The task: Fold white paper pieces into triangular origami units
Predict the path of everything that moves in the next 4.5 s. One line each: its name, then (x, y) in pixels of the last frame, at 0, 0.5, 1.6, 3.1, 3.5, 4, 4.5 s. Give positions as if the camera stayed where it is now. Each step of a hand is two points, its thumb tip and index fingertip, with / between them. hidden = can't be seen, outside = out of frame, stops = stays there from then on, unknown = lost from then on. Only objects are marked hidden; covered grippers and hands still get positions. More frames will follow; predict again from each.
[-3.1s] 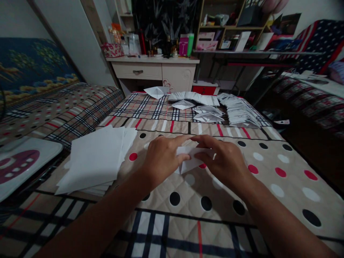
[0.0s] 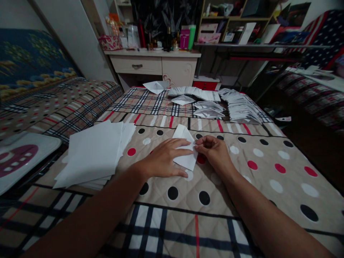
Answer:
folded white paper: (184, 148) (185, 146) (186, 142) stops
left hand: (187, 178)/(195, 154) (183, 169)/(195, 159) (185, 152)/(184, 155) (183, 150)/(179, 154) (183, 151)/(180, 155) (178, 150)/(175, 156) (179, 151)/(175, 156)
right hand: (193, 146)/(197, 144) (203, 150)/(194, 148) (199, 150)/(195, 148) (201, 152)/(194, 149) (196, 151)/(196, 149) stops

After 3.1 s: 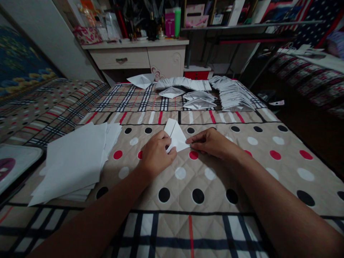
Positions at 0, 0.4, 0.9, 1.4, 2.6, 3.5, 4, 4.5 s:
left hand: (173, 147)/(169, 151) (173, 148)/(170, 152) (169, 148)/(165, 154) (169, 148)/(165, 155) (168, 150)/(161, 156) (164, 153)/(182, 145) (164, 153)/(180, 144) (166, 150)/(174, 140)

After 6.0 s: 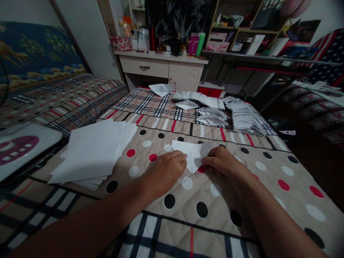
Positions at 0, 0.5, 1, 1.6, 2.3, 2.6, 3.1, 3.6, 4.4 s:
left hand: (184, 165)/(187, 164) (184, 168)/(188, 166) (178, 164)/(183, 153) (190, 160)/(191, 141) (189, 161)/(192, 143) (189, 160)/(193, 145) (188, 160)/(195, 143) (187, 154)/(187, 152) (193, 153)/(185, 155)
right hand: (203, 161)/(206, 167) (186, 160)/(182, 148) (189, 182)/(201, 158) (198, 157)/(205, 142) (198, 157)/(202, 143) (205, 155)/(201, 146) (207, 155)/(201, 148) (205, 157)/(199, 156) (201, 155)/(201, 160)

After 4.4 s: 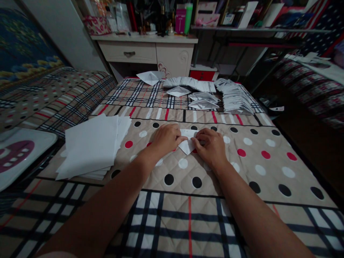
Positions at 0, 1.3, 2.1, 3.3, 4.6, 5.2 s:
folded white paper: (188, 140) (187, 141) (191, 128) (187, 134) stops
left hand: (187, 138)/(180, 140) (178, 140)/(176, 129) (175, 124)/(178, 127) (180, 134)/(178, 139) (179, 134)/(175, 134) (179, 136)/(175, 134)
right hand: (194, 139)/(195, 143) (197, 141)/(199, 134) (209, 132)/(203, 132) (198, 137)/(199, 143) (198, 139)/(204, 143) (198, 139)/(206, 144)

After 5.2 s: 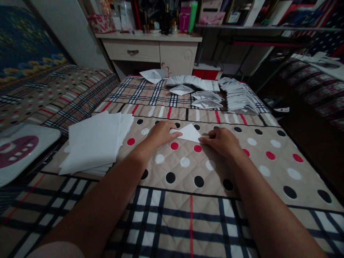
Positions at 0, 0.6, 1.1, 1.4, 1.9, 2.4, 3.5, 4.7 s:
left hand: (181, 134)/(177, 133) (181, 134)/(177, 132) (175, 132)/(173, 128) (186, 135)/(188, 134) (184, 133)/(187, 131) (180, 136)/(183, 131) (169, 127)/(170, 125) (173, 136)/(179, 130)
right hand: (200, 138)/(209, 144) (200, 138)/(208, 142) (205, 140)/(209, 138) (205, 140)/(208, 139) (185, 147)/(181, 125) (184, 154)/(195, 137) (202, 144)/(199, 146) (201, 143)/(204, 144)

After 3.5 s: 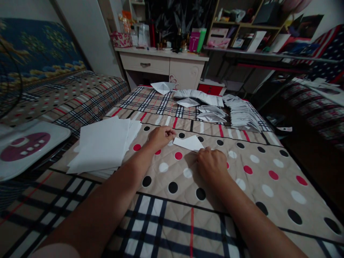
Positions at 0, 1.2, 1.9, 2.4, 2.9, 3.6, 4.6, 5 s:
folded white paper: (190, 143) (192, 143) (192, 143) (191, 139) (191, 154) (181, 149) (190, 146) (194, 146)
left hand: (174, 136)/(175, 135) (178, 145)/(183, 141) (177, 143)/(188, 139) (186, 136)/(184, 137) (192, 139)/(186, 140) (168, 117)/(167, 128) (191, 141)/(187, 144) (192, 143)/(193, 137)
right hand: (205, 157)/(203, 158) (204, 155)/(207, 157) (207, 154)/(207, 157) (199, 144)/(199, 143) (194, 148)/(196, 152) (192, 161)/(198, 165) (195, 142)/(193, 152) (193, 144)/(194, 146)

